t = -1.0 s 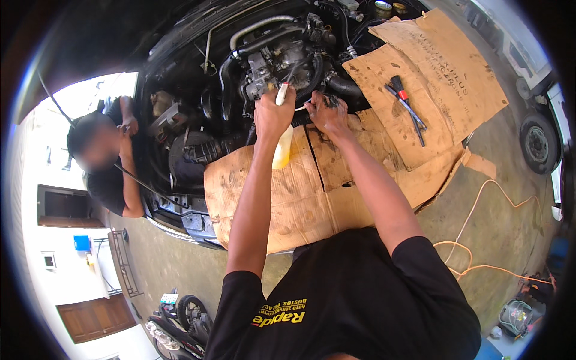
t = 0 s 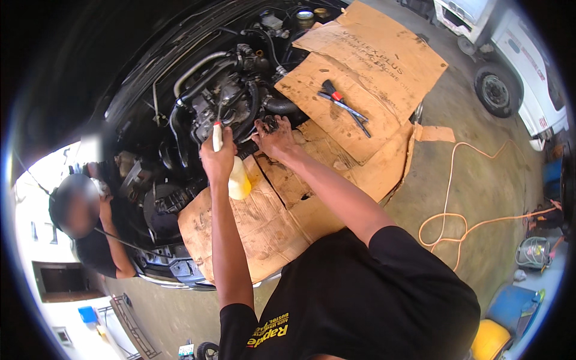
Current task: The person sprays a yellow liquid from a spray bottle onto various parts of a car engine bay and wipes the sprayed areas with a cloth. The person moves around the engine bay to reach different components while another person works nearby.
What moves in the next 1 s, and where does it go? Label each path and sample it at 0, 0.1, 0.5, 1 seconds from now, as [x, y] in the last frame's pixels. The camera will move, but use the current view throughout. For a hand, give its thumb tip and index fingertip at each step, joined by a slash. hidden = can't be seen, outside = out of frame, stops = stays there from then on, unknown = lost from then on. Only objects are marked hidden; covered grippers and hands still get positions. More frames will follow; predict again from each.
spray bottle with yellow liquid: [233, 167] [232, 170] [251, 176] [276, 188]
bunch of black, red and blue brushes: [342, 103] [342, 103] [330, 101] [423, 89]
small dark engine part with thin white brush: [268, 124] [284, 121] [347, 107] hidden
left hand: [229, 128]/[229, 139] [228, 130]/[228, 136] [244, 121]/[250, 134] [248, 141]/[258, 153]
right hand: [254, 135]/[260, 124] [265, 130]/[271, 131] [328, 113]/[340, 98] [413, 90]/[419, 102]

